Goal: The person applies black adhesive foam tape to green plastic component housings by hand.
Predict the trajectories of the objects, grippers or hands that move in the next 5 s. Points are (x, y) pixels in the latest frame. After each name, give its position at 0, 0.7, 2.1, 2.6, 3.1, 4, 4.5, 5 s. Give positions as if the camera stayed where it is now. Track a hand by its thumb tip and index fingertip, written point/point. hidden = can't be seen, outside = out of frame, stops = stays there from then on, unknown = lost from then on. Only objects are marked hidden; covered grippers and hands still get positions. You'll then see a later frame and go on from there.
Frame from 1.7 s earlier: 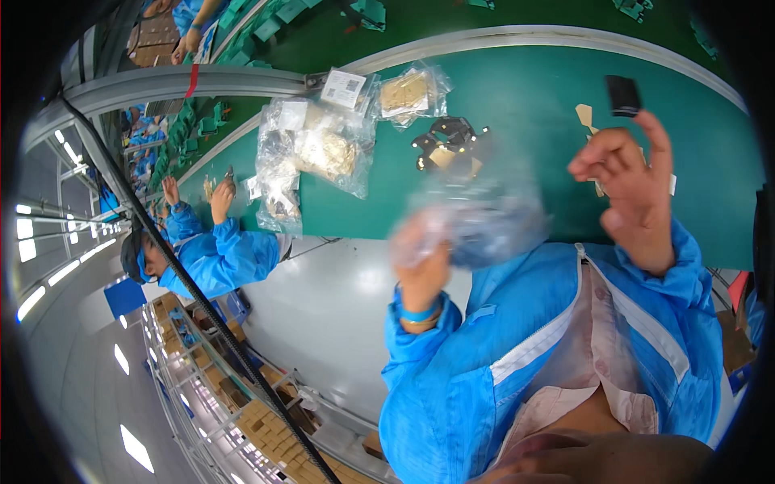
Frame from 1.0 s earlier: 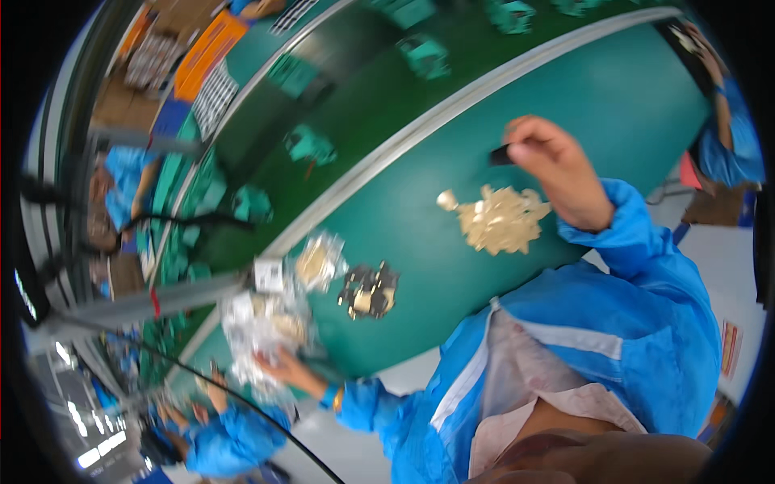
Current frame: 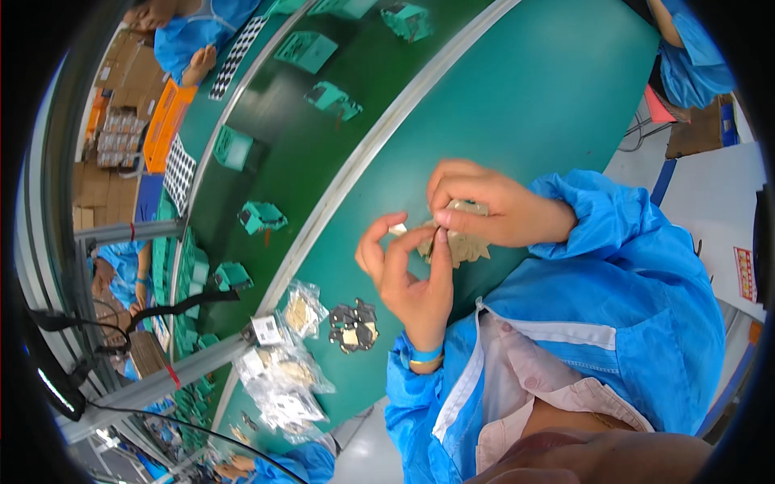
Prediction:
black adhesive foam tape piece: (436, 227) (422, 227) outside outside (406, 214) (469, 276) stops
green plastic housing: outside outside outside (480, 17) (463, 277) (453, 306) stops
left hand: (444, 233)/(431, 226) (424, 234)/(418, 228) (427, 239)/(384, 219) (428, 240)/(389, 219) (461, 277)/(437, 241) (451, 294)/(437, 271) (461, 296)/(443, 271) (467, 293)/(446, 270)
right hand: (445, 220)/(447, 218) (439, 234)/(434, 222) outside outside (451, 242)/(416, 214) (470, 270)/(478, 263) (475, 276)/(482, 268) (477, 274)/(483, 267)

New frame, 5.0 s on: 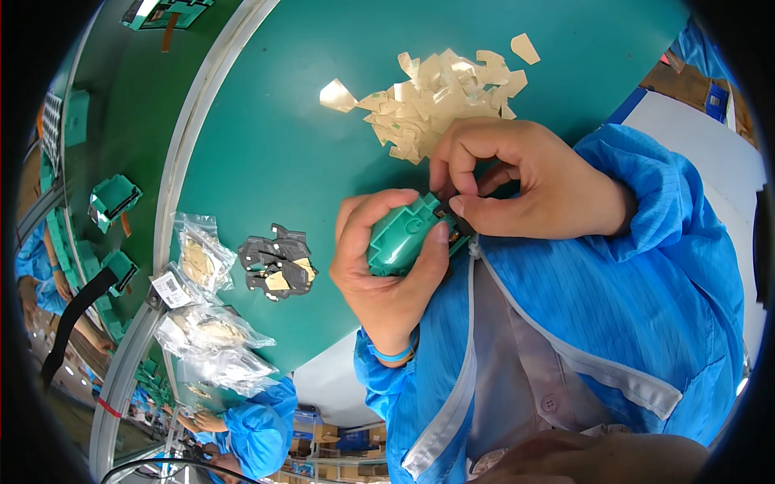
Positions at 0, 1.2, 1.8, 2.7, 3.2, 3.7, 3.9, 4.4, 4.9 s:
black adhesive foam tape piece: (457, 218) (454, 213) (452, 212) (448, 239) (446, 258) (443, 260) (442, 260) (438, 261) (436, 263)
green plastic housing: (414, 237) (412, 235) (413, 233) (421, 249) (417, 262) (413, 264) stops
left hand: (439, 229)/(408, 195) (432, 219)/(406, 192) (432, 221)/(407, 197) (428, 254)/(396, 225) (411, 278)/(389, 247) (397, 277)/(379, 244) stops
right hand: (463, 207)/(478, 199) (462, 203)/(477, 192) (461, 205)/(475, 192) (456, 233)/(462, 222) (450, 247)/(459, 245) (442, 251)/(457, 250) (440, 251)/(456, 249) (435, 252)/(455, 249) (430, 254)/(453, 252)

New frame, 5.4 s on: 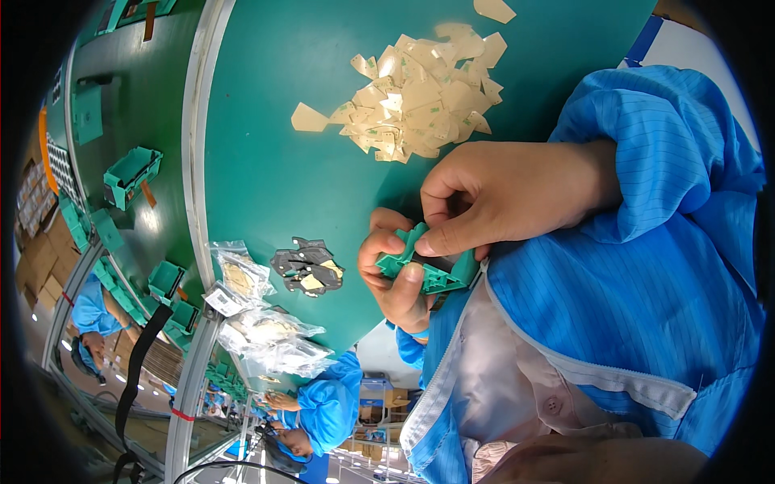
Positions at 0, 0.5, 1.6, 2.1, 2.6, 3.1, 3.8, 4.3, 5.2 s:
black adhesive foam tape piece: (435, 258) (434, 258) (434, 261) (439, 264) (438, 273) (434, 263) (439, 267) (437, 265) hidden
left hand: (411, 271)/(393, 240) (410, 273)/(393, 244) (412, 278)/(394, 247) (421, 280)/(401, 250) (425, 280)/(398, 251) (420, 275)/(388, 251) (418, 285)/(394, 252) (417, 283)/(395, 250) (413, 281)/(390, 247)
right hand: (426, 256)/(460, 246) (438, 255)/(458, 249) (447, 259)/(463, 238) (461, 275)/(471, 252) (466, 275)/(475, 248) (446, 271)/(452, 249) (434, 266)/(463, 255) (431, 264)/(464, 252) unknown

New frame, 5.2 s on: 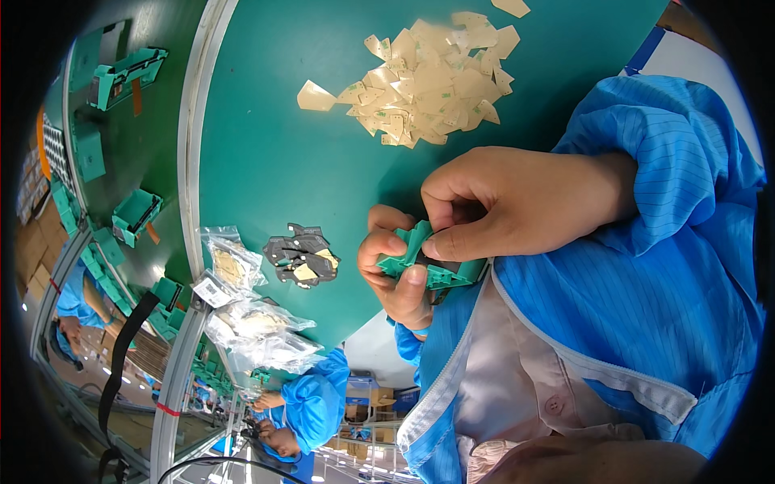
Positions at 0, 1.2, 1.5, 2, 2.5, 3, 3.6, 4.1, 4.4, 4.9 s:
black adhesive foam tape piece: hidden (438, 257) (436, 258) (432, 259) (425, 276) (405, 301) (367, 291) (195, 204) hidden hidden
green plastic housing: (426, 258) (425, 260) (426, 259) (420, 260) (412, 270) (412, 278) (371, 262) (204, 250) (90, 126) (92, 214)
left hand: (418, 275)/(395, 242) (416, 275)/(394, 245) (417, 276)/(396, 245) (413, 280)/(388, 250) (408, 298)/(374, 270) (378, 319)/(349, 292) (345, 307)/(319, 267) (281, 305)/(221, 220) (342, 333)/(243, 259) (305, 289)/(282, 294)

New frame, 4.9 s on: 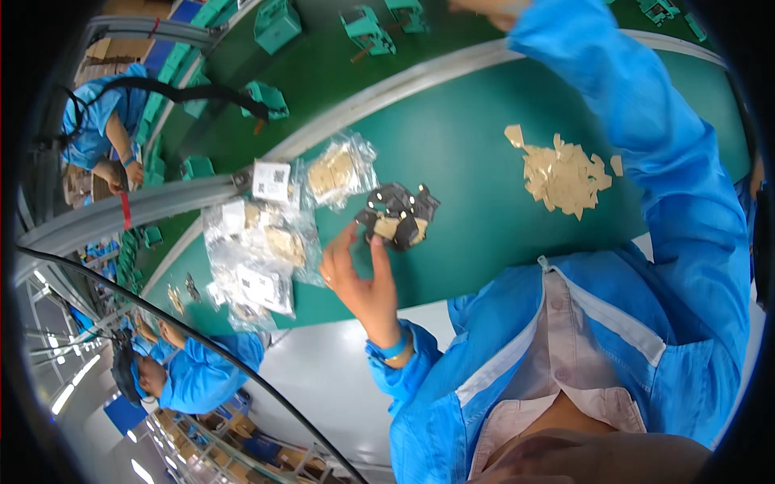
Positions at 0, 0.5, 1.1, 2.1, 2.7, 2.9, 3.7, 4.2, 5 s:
black adhesive tape piece with orange underside: hidden (401, 227) (397, 225) (527, 206) (523, 211) (523, 216) (537, 198) (529, 209) (524, 198)
left hand: (376, 239)/(355, 227) (405, 236)/(388, 216) (383, 227)/(378, 216) (525, 225)/(521, 208) (517, 224)/(519, 216) (519, 225)/(519, 218) (527, 219)/(530, 208) (529, 221)/(523, 203) (525, 205)/(522, 191)
right hand: outside (559, 217)/(553, 218) (529, 242)/(522, 244) (549, 214)/(541, 201) (544, 225)/(551, 214) (543, 223)/(550, 216) (552, 211)/(549, 198) (556, 211)/(553, 195) (547, 206)/(550, 189)

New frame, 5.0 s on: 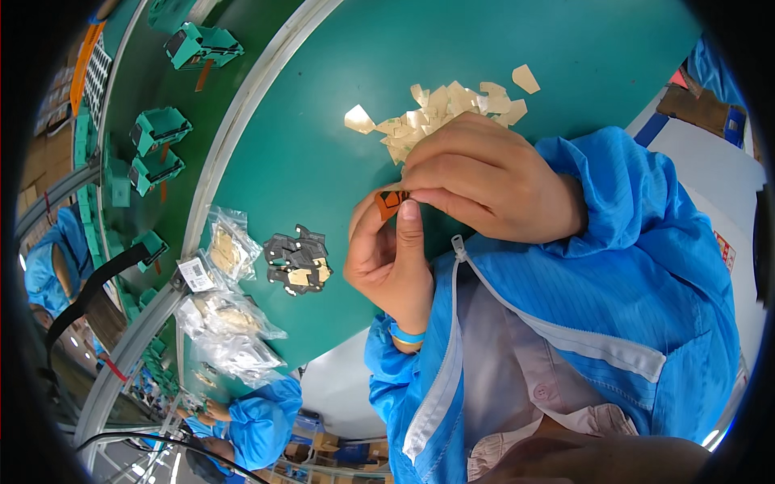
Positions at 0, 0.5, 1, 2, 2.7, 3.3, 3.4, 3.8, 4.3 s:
black adhesive tape piece with orange underside: (391, 203) (398, 203) (396, 204) (372, 209) (348, 211) (386, 226) (392, 229) (416, 250) hidden
left hand: (402, 206)/(393, 188) (417, 210)/(403, 193) (411, 209)/(403, 201) (383, 222)/(366, 210) (349, 228)/(338, 212) (360, 245)/(361, 164) (362, 242)/(366, 153) (381, 247)/(410, 157) (415, 238)/(366, 194)
right hand: (425, 200)/(416, 182) (427, 193)/(418, 184) (423, 196)/(418, 187) (400, 196)/(395, 192) (398, 195)/(389, 197) (455, 199)/(431, 193) (444, 197)/(418, 198) (447, 232)/(439, 243) unknown

